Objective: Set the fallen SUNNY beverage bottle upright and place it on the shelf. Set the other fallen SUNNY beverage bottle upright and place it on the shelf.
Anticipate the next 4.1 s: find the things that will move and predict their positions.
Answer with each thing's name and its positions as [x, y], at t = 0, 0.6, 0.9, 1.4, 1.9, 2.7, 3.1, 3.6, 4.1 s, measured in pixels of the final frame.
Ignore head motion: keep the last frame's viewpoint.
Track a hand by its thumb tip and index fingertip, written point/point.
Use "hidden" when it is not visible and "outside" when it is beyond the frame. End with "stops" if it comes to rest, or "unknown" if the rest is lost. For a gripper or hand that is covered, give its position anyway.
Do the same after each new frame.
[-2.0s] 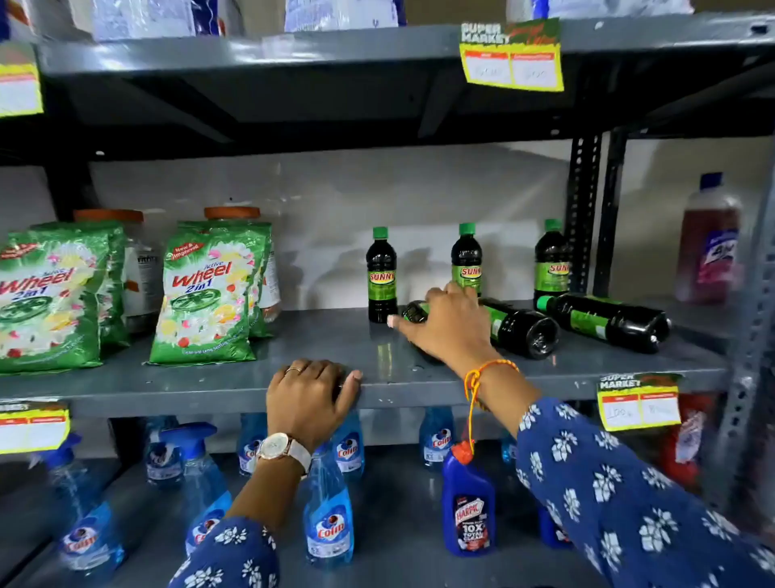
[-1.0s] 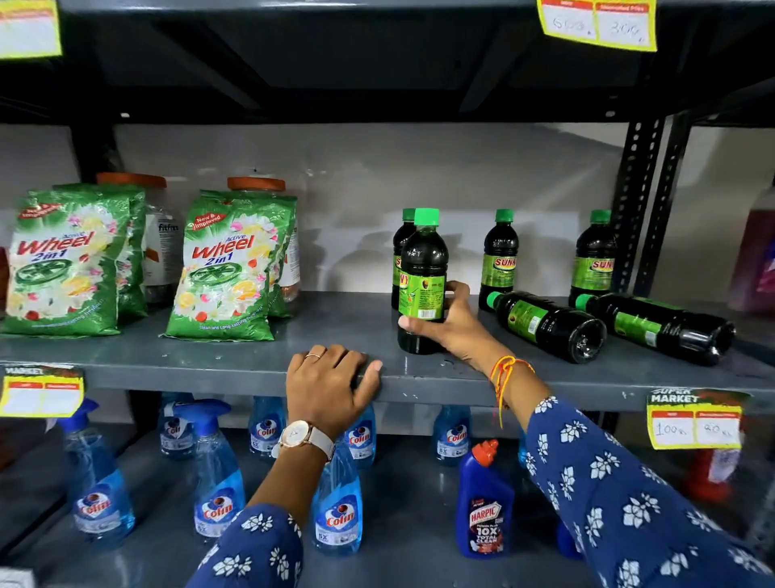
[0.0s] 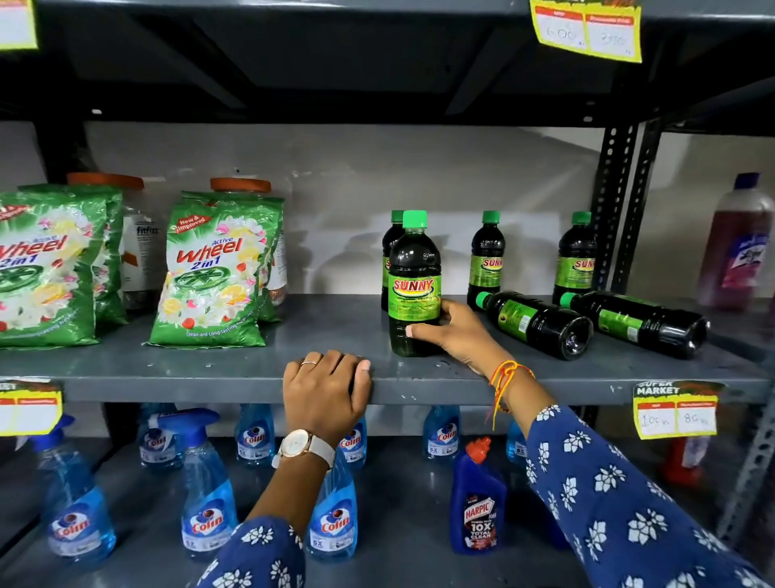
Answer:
dark SUNNY bottle with green cap: [535, 324] [535, 324] [535, 324] [523, 311] [540, 286] [523, 288] [526, 288] [551, 298] [554, 299]
left hand: [360, 358]/[352, 372] [357, 359]/[350, 373] [369, 358]/[365, 351] [537, 355]/[501, 362] [535, 353]/[506, 366] [538, 353]/[508, 368] [531, 352]/[505, 369] [521, 350]/[500, 378] [524, 346]/[509, 344]
right hand: [402, 330]/[408, 311] [409, 344]/[413, 316] [448, 303]/[460, 286] [524, 313]/[541, 290] [535, 302]/[540, 287] [518, 326]/[525, 305] [514, 327]/[526, 307] [540, 343]/[544, 322] [576, 323]/[585, 294]

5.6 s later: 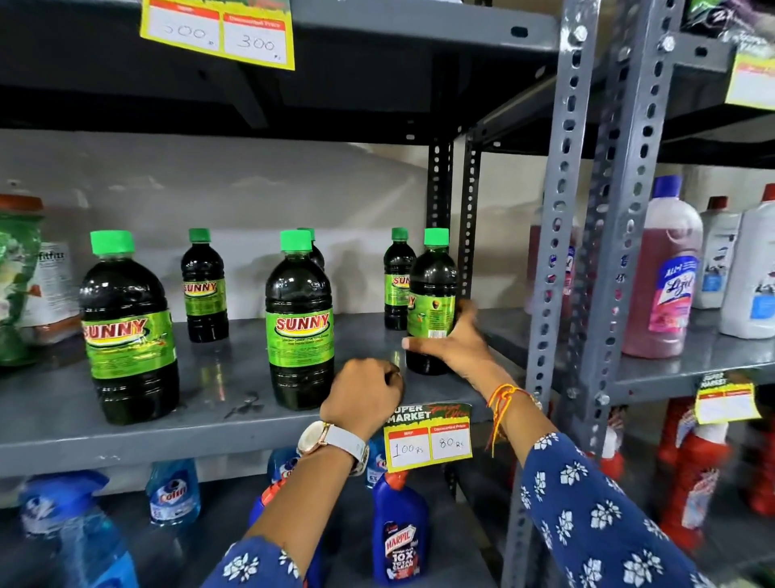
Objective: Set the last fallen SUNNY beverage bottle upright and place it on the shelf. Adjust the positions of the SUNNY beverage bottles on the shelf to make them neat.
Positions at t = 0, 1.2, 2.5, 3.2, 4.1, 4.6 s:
dark SUNNY bottle with green cap: [127, 333] [127, 333] [127, 333] [138, 321] [126, 333] [126, 333]
left hand: [393, 369]/[398, 376] [389, 369]/[387, 392] [249, 359]/[241, 324] [181, 373]/[91, 344] [326, 346]/[227, 303] [338, 353]/[265, 342]
right hand: [400, 343]/[443, 305] [406, 344]/[428, 317] [380, 338]/[426, 290] [263, 374]/[320, 336] [415, 334]/[481, 287] [396, 379]/[436, 330]

